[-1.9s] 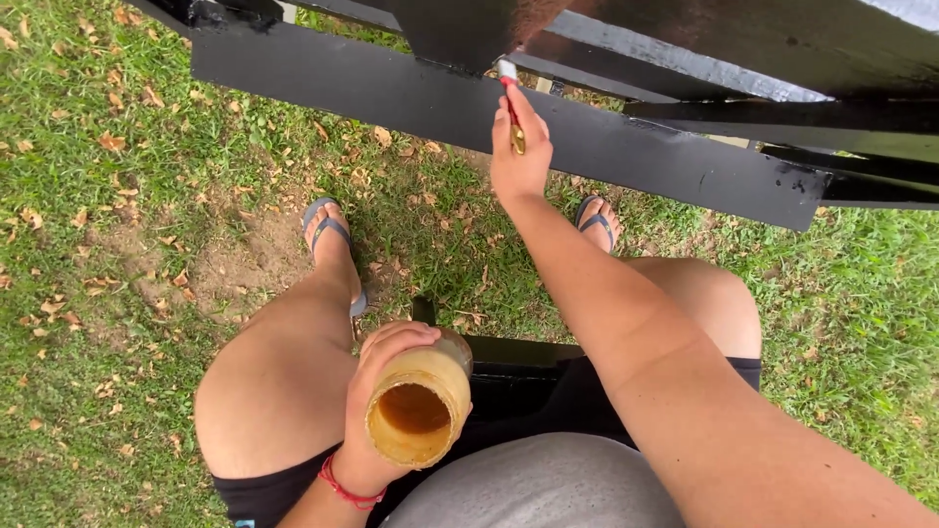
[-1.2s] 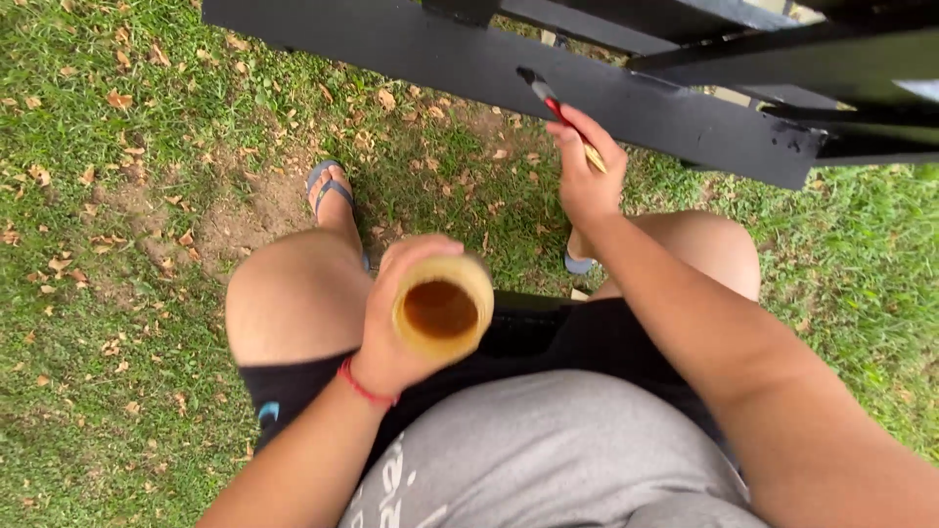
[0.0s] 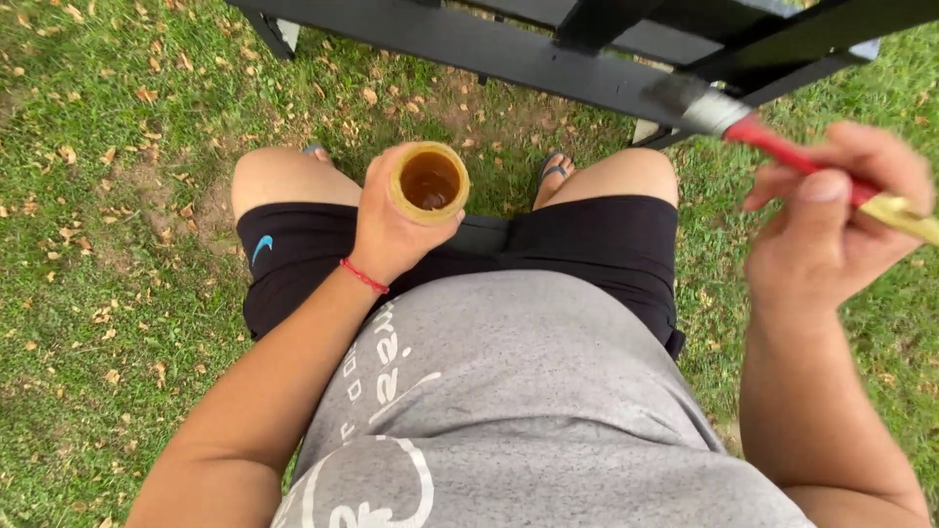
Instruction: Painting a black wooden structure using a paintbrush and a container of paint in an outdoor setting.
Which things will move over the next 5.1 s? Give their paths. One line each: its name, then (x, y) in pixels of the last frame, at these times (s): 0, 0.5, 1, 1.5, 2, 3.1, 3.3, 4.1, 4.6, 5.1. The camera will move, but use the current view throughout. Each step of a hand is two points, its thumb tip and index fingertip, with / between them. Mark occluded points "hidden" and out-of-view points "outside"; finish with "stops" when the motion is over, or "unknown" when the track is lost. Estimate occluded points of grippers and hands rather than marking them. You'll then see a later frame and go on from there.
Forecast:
yellowish glass jar: (428, 182) (434, 185) (468, 205) (470, 216) (469, 215) (484, 182) (478, 170) (430, 164) (420, 158) (418, 159)
red-handled paintbrush: (792, 155) outside (673, 261) (567, 236) (562, 232) (618, 175) (639, 168) (552, 88) (543, 39) (544, 38)
left hand: (462, 212)/(431, 152) (465, 215)/(439, 159) (490, 222)/(464, 170) (486, 222)/(453, 169) (484, 220)/(452, 166) (498, 199)/(460, 144) (492, 189)/(455, 134) (452, 184)/(423, 131) (443, 171)/(418, 127) (442, 173)/(415, 129)
right hand: (840, 172)/(829, 143) outside (676, 276)/(672, 231) (538, 237)/(551, 219) (534, 234)/(548, 216) (677, 157)/(648, 174) (703, 196)/(691, 166) (558, 103)/(558, 96) (547, 59)/(545, 49) (545, 59)/(544, 50)

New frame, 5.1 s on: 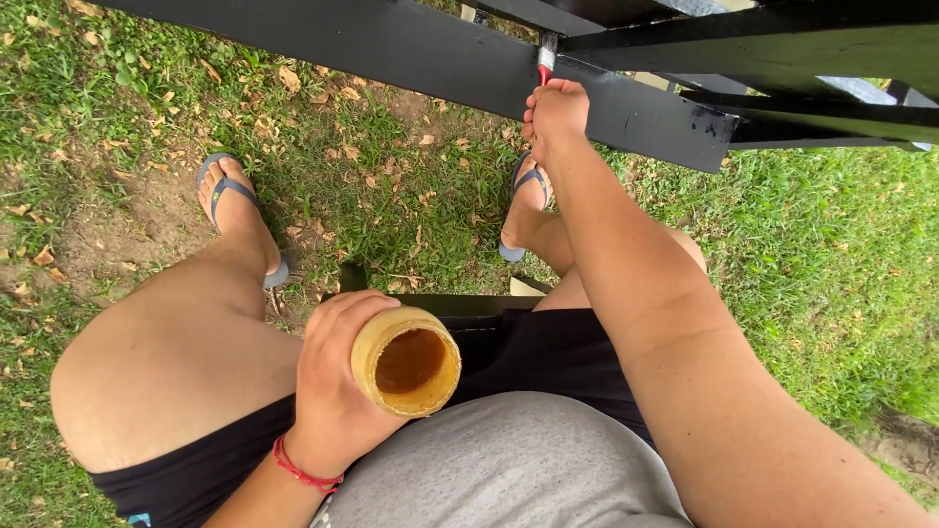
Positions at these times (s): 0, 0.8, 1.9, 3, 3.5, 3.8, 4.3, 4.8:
yellowish glass jar: (406, 359) (403, 364) (381, 372) (325, 351) (323, 349) (305, 338) stops
red-handled paintbrush: (544, 67) (505, 40) (434, 6) (471, 118) (285, 13) outside outside outside
left hand: (442, 379)/(396, 307) (434, 379)/(392, 307) (409, 378)/(365, 311) (339, 358)/(289, 302) (337, 357)/(290, 295) (322, 343)/(273, 289) (330, 340)/(279, 285) (331, 342)/(279, 285)
right hand: (543, 96)/(543, 84) (506, 70)/(500, 54) (441, 35)/(440, 14) (486, 145)/(483, 127) (313, 38)/(312, 61) outside outside (323, 24)/outside

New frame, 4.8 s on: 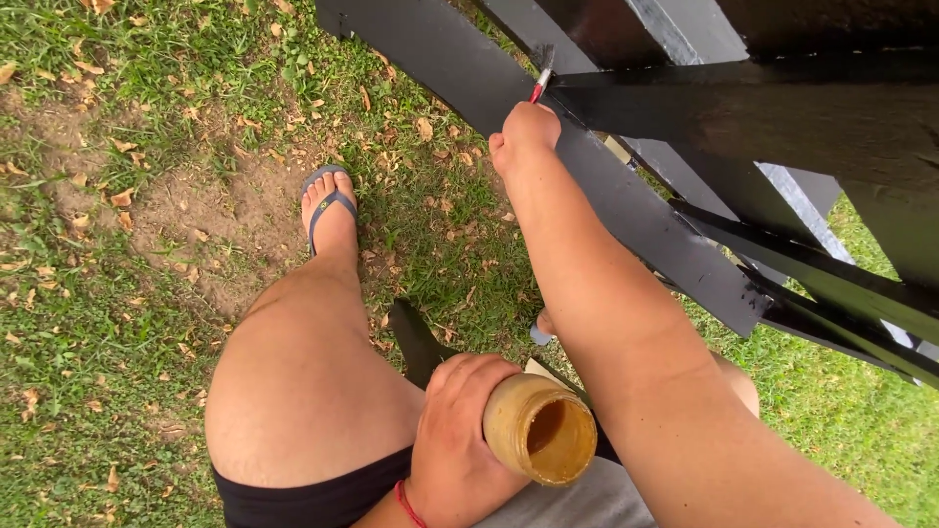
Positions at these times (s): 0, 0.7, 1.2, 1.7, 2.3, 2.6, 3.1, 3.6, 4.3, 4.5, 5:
yellowish glass jar: (538, 428) (558, 458) (530, 427) (522, 421) (558, 429) (527, 415) (643, 453) (700, 485) (700, 521) (703, 523) (709, 522)
red-handled paintbrush: (538, 85) (519, 186) (509, 84) (518, 151) (674, 323) (736, 332) (796, 371) outside outside outside outside
left hand: (552, 437)/(519, 373) (570, 468)/(539, 387) (546, 438)/(509, 367) (538, 433)/(505, 367) (575, 453)/(572, 395) (553, 437)/(542, 387) (655, 463)/(659, 419) (704, 489)/(718, 451) (711, 525)/(713, 473) (714, 522)/(715, 474) (716, 517)/(720, 472)
right hand: (518, 131)/(527, 102) (521, 176)/(503, 180) (518, 82)/(506, 74) (520, 158)/(497, 165) (669, 345)/(672, 341) (735, 353)/(725, 352) (778, 413)/(789, 378) outside outside outside outside

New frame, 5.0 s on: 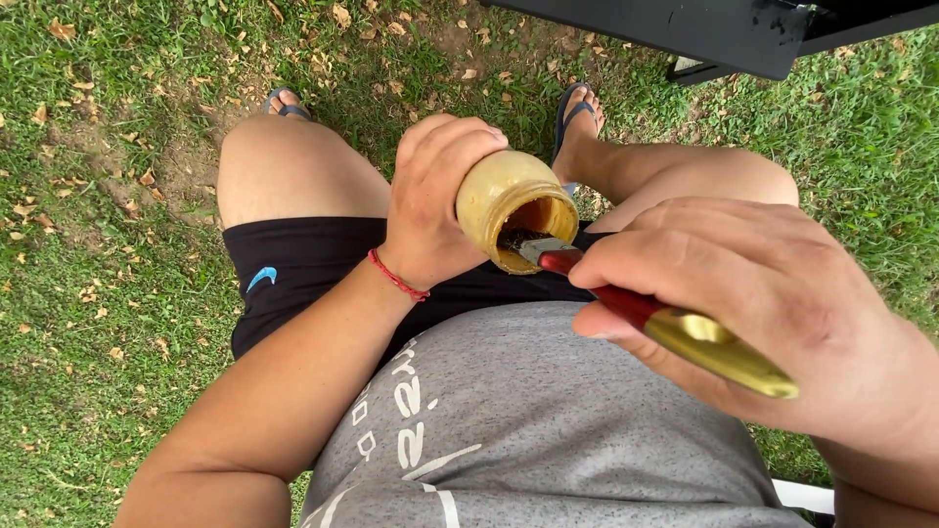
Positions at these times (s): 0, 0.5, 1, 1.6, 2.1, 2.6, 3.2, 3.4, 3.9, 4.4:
yellowish glass jar: (516, 211) (521, 206) (521, 203) (516, 188) (522, 186) (527, 196) (478, 187) (470, 180) (498, 158) (508, 151)
red-handled paintbrush: (631, 304) (662, 345) (704, 245) (684, 206) (673, 245) (631, 265) (718, 90) (706, 30) outside outside
left hand: (528, 205)/(502, 145) (532, 202)/(502, 142) (534, 201)/(503, 141) (534, 198)/(502, 133) (545, 202)/(511, 135) (541, 205)/(512, 142) (510, 213)/(483, 137) (507, 201)/(479, 135) (529, 181)/(505, 114) (537, 177)/(516, 108)
right hand: (584, 332)/(584, 269) (615, 329)/(613, 302) (696, 260)/(676, 231) (757, 191)/(721, 192) (754, 313)/(700, 268) (679, 328)/(664, 300) (709, 134)/(700, 123) (697, 66)/(702, 84) (652, 48)/(643, 52) (650, 35)/(644, 21)

